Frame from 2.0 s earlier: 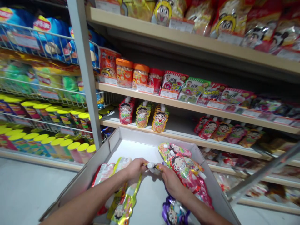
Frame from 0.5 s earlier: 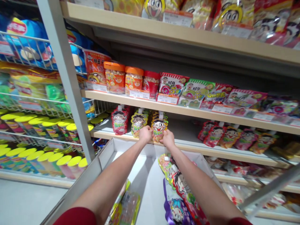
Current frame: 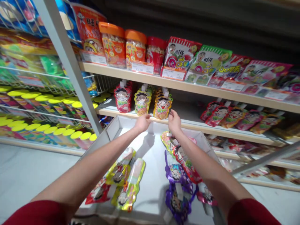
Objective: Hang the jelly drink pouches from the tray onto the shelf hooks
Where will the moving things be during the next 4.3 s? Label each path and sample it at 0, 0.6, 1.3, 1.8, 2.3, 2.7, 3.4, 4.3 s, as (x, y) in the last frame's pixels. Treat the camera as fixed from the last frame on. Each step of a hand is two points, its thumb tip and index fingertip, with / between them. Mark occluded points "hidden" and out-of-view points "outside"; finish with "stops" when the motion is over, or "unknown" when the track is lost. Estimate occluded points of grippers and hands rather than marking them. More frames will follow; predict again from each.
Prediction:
yellow-green jelly drink pouch: (130, 185) (127, 192) (139, 182) (155, 152) (172, 131) (171, 121) (138, 104) (141, 103)
left hand: (150, 122)/(151, 117) (133, 161)/(139, 162) (135, 156)/(138, 155) (147, 154)/(153, 152) (163, 130)/(165, 133) (162, 120)/(163, 122) (131, 107)/(134, 109) (130, 129)/(132, 126)
right hand: (170, 116)/(169, 111) (137, 185)/(128, 180) (146, 178)/(137, 173) (164, 152)/(158, 150) (178, 131)/(174, 132) (176, 121)/(173, 122) (145, 107)/(143, 110) (142, 122)/(143, 113)

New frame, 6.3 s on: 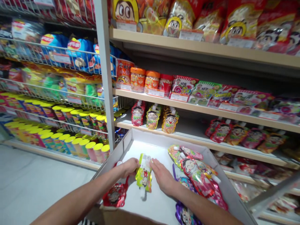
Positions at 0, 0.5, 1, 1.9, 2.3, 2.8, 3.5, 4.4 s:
yellow-green jelly drink pouch: (144, 174) (149, 167) (147, 161) (149, 133) (152, 118) stops
red jelly drink pouch: (116, 189) (116, 189) (116, 189) (116, 189) (116, 189) (116, 189) (117, 189) (156, 147)
right hand: (156, 175)/(150, 164) (154, 165)/(149, 161) (156, 168)/(148, 161) (151, 136)/(150, 138) (155, 121)/(154, 122) (155, 125)/(158, 121) (126, 189)/(121, 186) (163, 143)/(160, 145)

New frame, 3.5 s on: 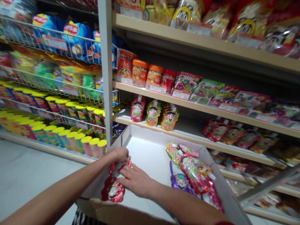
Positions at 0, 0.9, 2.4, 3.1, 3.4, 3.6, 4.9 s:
red jelly drink pouch: (115, 183) (156, 143) (187, 122) stops
red jelly drink pouch: (194, 173) (194, 173) (194, 173) (194, 173) (193, 171) (193, 171) (192, 155)
right hand: (125, 183)/(119, 180) (163, 139)/(159, 142) (193, 121)/(189, 122) (194, 142)/(190, 140) (194, 159)/(191, 155) (193, 159)/(189, 157) (198, 157)/(197, 162)

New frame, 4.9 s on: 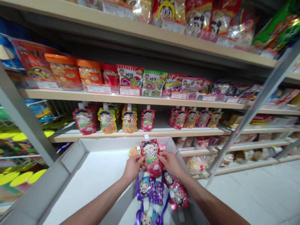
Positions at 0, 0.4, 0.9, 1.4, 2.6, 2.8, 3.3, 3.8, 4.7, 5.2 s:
red jelly drink pouch: (150, 156) (148, 135) (147, 122) stops
yellow-green jelly drink pouch: (135, 153) (135, 153) (135, 153) (135, 153) (143, 159) (143, 159) (140, 153) (139, 159) (128, 162) (153, 141)
left hand: (146, 157)/(144, 163) (143, 136)/(141, 139) (142, 127)/(143, 125) (143, 126)/(144, 122) (141, 164)/(146, 156) (140, 165)/(145, 156) (136, 149)/(140, 152) (139, 148)/(140, 152) (127, 142)/(131, 146) (148, 140)/(149, 143)
right hand: (158, 156)/(158, 161) (156, 135)/(154, 137) (154, 124)/(153, 125) (154, 123)/(153, 123) (150, 161)/(146, 158) (150, 161)/(146, 157) (148, 152)/(145, 148) (150, 147)/(149, 152) (136, 162)/(134, 161) (158, 143)/(157, 141)

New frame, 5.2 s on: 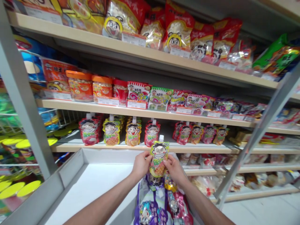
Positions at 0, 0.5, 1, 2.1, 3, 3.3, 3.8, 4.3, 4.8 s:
yellow-green jelly drink pouch: (159, 158) (169, 136) (168, 135) (166, 135) (166, 135) (166, 135) (166, 135) (166, 135) hidden
pink jelly drink pouch: (160, 164) (160, 164) (160, 164) (149, 167) (148, 170) (148, 171) (148, 168) (161, 154) (169, 136)
left hand: (152, 155)/(153, 159) (164, 142)/(161, 134) (163, 147)/(162, 138) (144, 163)/(141, 165) (141, 154)/(146, 156) (144, 153)/(147, 156) (146, 152)/(150, 156) (155, 158)/(158, 162) (165, 143)/(165, 140)
right hand: (162, 160)/(162, 158) (171, 138)/(172, 140) (172, 138)/(171, 136) (155, 167)/(155, 168) (154, 163)/(153, 156) (155, 164)/(152, 166) (154, 166)/(150, 167) (167, 152)/(164, 151) (174, 138)/(171, 138)

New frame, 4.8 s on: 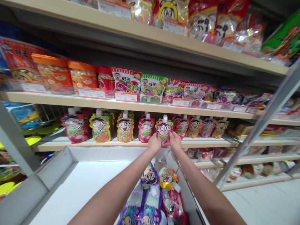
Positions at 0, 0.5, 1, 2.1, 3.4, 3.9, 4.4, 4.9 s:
purple jelly drink pouch: (149, 176) (149, 176) (150, 174) (147, 171) (152, 168) (172, 145) (165, 132) (163, 128)
left hand: (159, 138)/(160, 135) (160, 137)/(157, 131) (146, 170)/(150, 161) (142, 183)/(144, 163) (151, 161)/(152, 160) (164, 148)/(168, 147) (160, 139)/(159, 134) (159, 137)/(156, 131)
right hand: (169, 133)/(167, 133) (169, 129)/(166, 130) (156, 171)/(152, 166) (154, 173)/(150, 173) (160, 165)/(157, 167) (178, 145)/(175, 146) (170, 135)/(167, 137) (169, 131)/(166, 133)

